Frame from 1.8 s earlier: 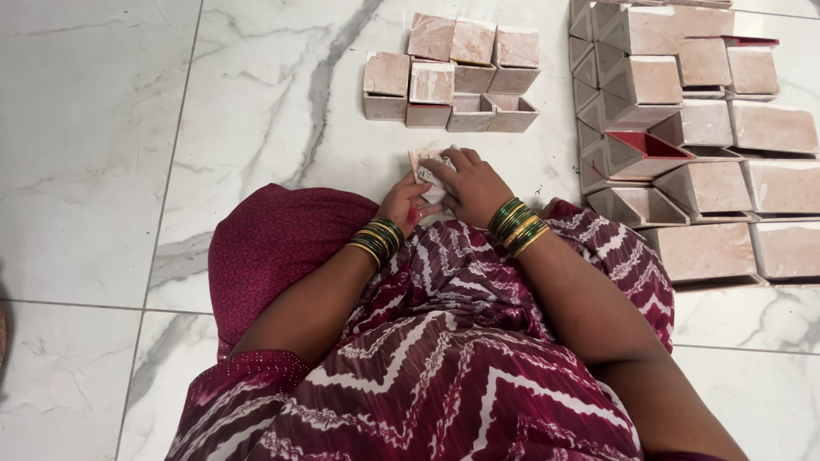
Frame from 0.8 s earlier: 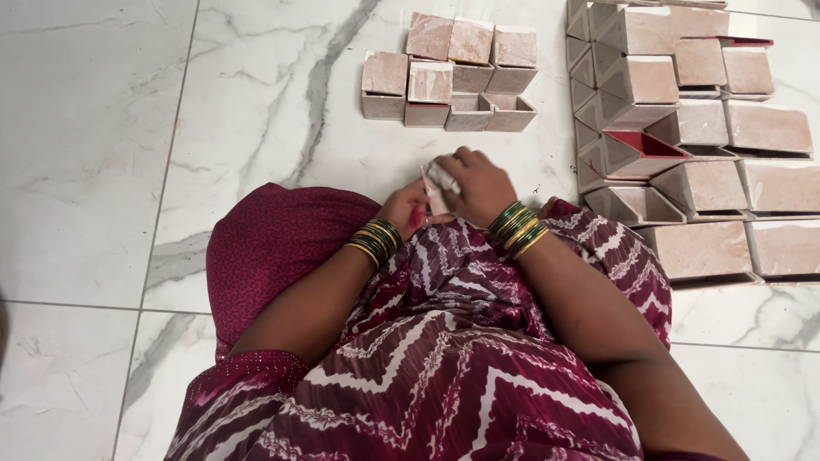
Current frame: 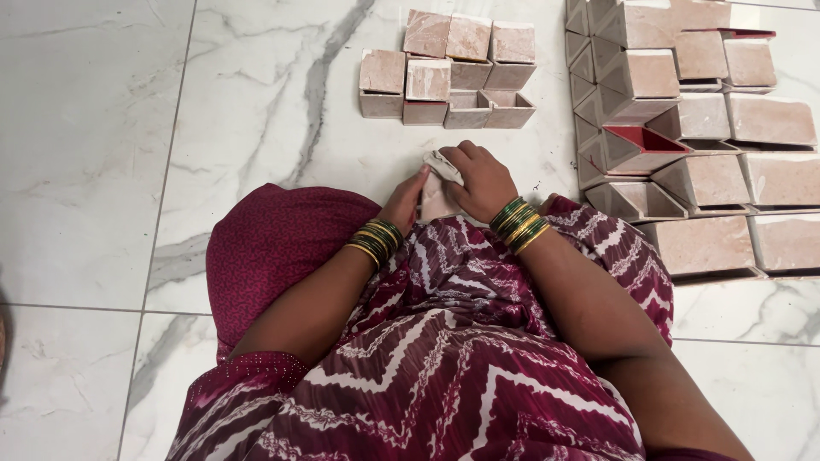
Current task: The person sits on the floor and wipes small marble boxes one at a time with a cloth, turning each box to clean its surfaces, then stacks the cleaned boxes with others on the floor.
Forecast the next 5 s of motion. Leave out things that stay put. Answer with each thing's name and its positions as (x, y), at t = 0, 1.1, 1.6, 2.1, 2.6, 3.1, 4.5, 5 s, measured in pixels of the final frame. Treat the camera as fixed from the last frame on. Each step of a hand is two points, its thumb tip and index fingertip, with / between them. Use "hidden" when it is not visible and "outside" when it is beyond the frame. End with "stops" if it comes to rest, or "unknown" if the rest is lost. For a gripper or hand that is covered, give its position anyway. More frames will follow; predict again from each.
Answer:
off-white wiping cloth: (443, 166) (449, 169) (456, 165) (472, 150) (452, 158) (441, 170) (452, 166) (452, 168)
left hand: (425, 165)/(447, 171) (429, 179)/(439, 177) (438, 190)/(445, 182) (436, 193)/(449, 184) (443, 199)/(454, 180) (434, 186)/(445, 175) (442, 189)/(447, 188) (441, 187)/(447, 188)
right hand: (449, 185)/(443, 150) (457, 185)/(446, 158) (463, 180)/(455, 156) (482, 161)/(469, 141) (452, 170)/(449, 146) (439, 188)/(433, 160) (448, 170)/(448, 159) (448, 172)/(449, 162)

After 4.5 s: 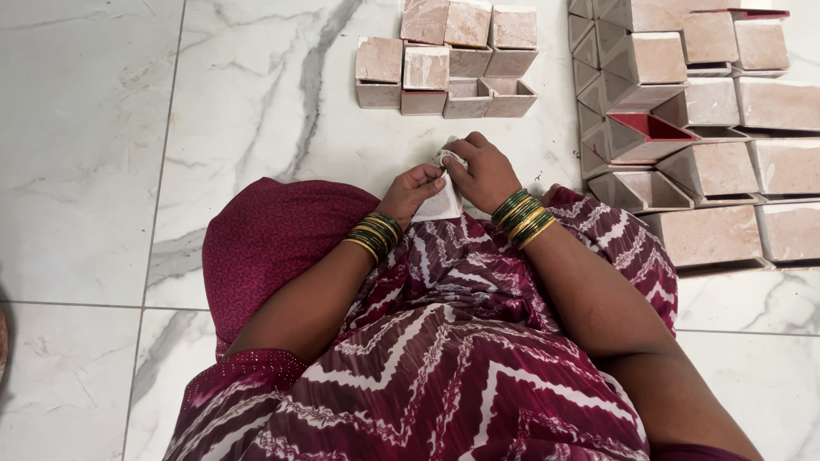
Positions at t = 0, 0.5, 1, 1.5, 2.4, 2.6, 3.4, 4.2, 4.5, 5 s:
right hand: (447, 161)/(447, 149) (447, 162)/(448, 152) (448, 163)/(449, 152) (450, 164)/(454, 158) (454, 167)/(456, 162) (455, 167)/(458, 162) (447, 162)/(451, 157) (459, 144)/(464, 143) (452, 157)/(467, 148) (457, 161)/(463, 148)

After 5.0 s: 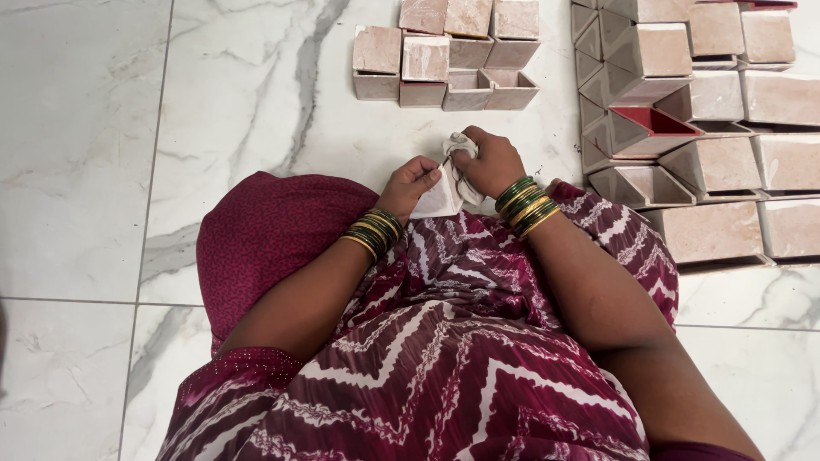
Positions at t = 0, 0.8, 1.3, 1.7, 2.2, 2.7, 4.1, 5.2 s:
off-white wiping cloth: (463, 154) (473, 133) (490, 117) (440, 153) (462, 156) (442, 180) (455, 176) (453, 167)
pale pink marble box: (438, 192) (437, 171) (446, 160) (430, 163) (423, 160) (437, 166) (438, 171) (438, 175)
left hand: (438, 172)/(442, 173) (414, 153)/(420, 149) (405, 146)/(423, 133) (417, 151)/(410, 136) (412, 149)/(398, 135) (429, 164)/(418, 137) (428, 161)/(419, 143) (430, 161)/(420, 147)
right hand: (455, 154)/(461, 141) (462, 144)/(461, 126) (477, 124)/(477, 109) (453, 165)/(446, 140) (472, 166)/(469, 157) (457, 186)/(447, 176) (464, 186)/(454, 175) (459, 174)/(454, 160)

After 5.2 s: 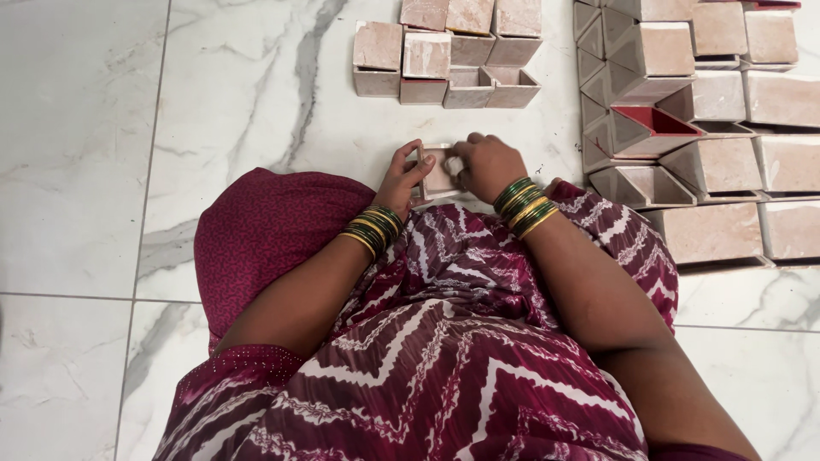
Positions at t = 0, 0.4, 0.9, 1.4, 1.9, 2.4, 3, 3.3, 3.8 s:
off-white wiping cloth: (454, 165) (455, 182) (456, 196) (465, 192) (474, 187) (474, 197) (463, 203) (483, 178) (520, 132)
pale pink marble box: (438, 173) (440, 173) (439, 185) (434, 168) (429, 152) (430, 157) (439, 181) (444, 180) (508, 59)
left hand: (430, 159)/(421, 144) (433, 160)/(424, 145) (447, 186)/(434, 154) (448, 181)/(421, 150) (424, 155)/(400, 145) (440, 188)/(411, 130) (441, 202)/(430, 134) (446, 207)/(436, 133) (435, 182)/(409, 145)
right hand: (459, 172)/(455, 158) (456, 192)/(458, 182) (459, 198)/(466, 186) (451, 184)/(437, 165) (463, 160)/(475, 166) (454, 161)/(452, 135) (463, 210)/(432, 156) (456, 205)/(439, 148) (510, 112)/(530, 35)

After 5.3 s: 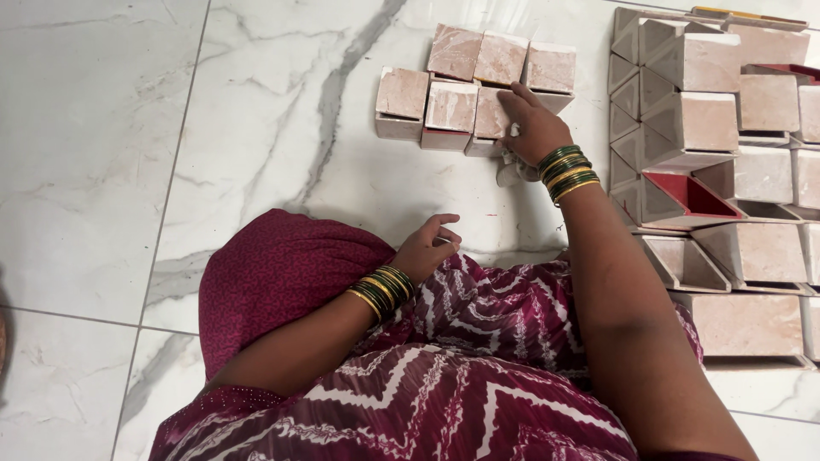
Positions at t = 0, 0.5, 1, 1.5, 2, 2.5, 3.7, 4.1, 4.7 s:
off-white wiping cloth: (515, 164) (516, 155) (448, 176) (498, 168) (646, 182) (564, 173) (488, 159) (479, 169) (467, 182)
marble box with red interior: (687, 201) (687, 201) (687, 201) (687, 201) (648, 178) (549, 192) (460, 208) (450, 215) (458, 215)
left hand: (457, 246)/(457, 220) (457, 246)/(460, 224) (442, 216)/(442, 197) (417, 196)/(421, 183) (425, 209)/(433, 199) (441, 215)/(435, 178) (457, 227)/(429, 172) (457, 231)/(434, 172) (457, 235)/(433, 173)
right hand: (502, 143)/(498, 91) (503, 139)/(507, 121) (432, 172)/(434, 160) (483, 173)/(481, 166) (626, 201)/(648, 188) (557, 180)/(547, 170) (502, 167)/(499, 147) (447, 215)/(437, 198) (465, 184)/(477, 174)

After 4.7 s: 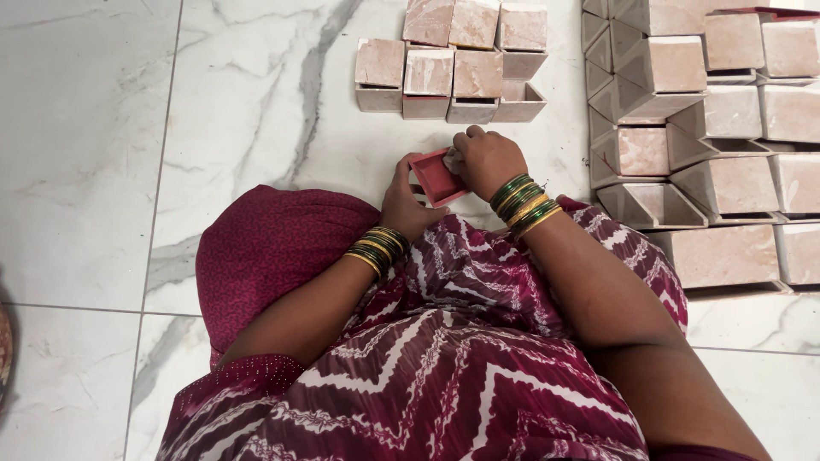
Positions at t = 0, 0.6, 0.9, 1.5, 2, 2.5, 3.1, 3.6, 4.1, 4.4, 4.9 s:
off-white wiping cloth: (454, 160) (444, 165) (439, 168) (431, 176) (436, 172) (449, 165) (446, 172) (444, 171) (442, 178) (439, 178) (443, 171)
right hand: (451, 162)/(462, 152) (437, 186)/(433, 176) (448, 178)/(456, 154) (441, 190)/(436, 164) (444, 185)/(442, 162) (470, 163)/(455, 148) (462, 170)/(454, 161) (462, 168)/(452, 154) (460, 174)/(450, 160) (453, 175)/(445, 160) (458, 161)/(455, 146)

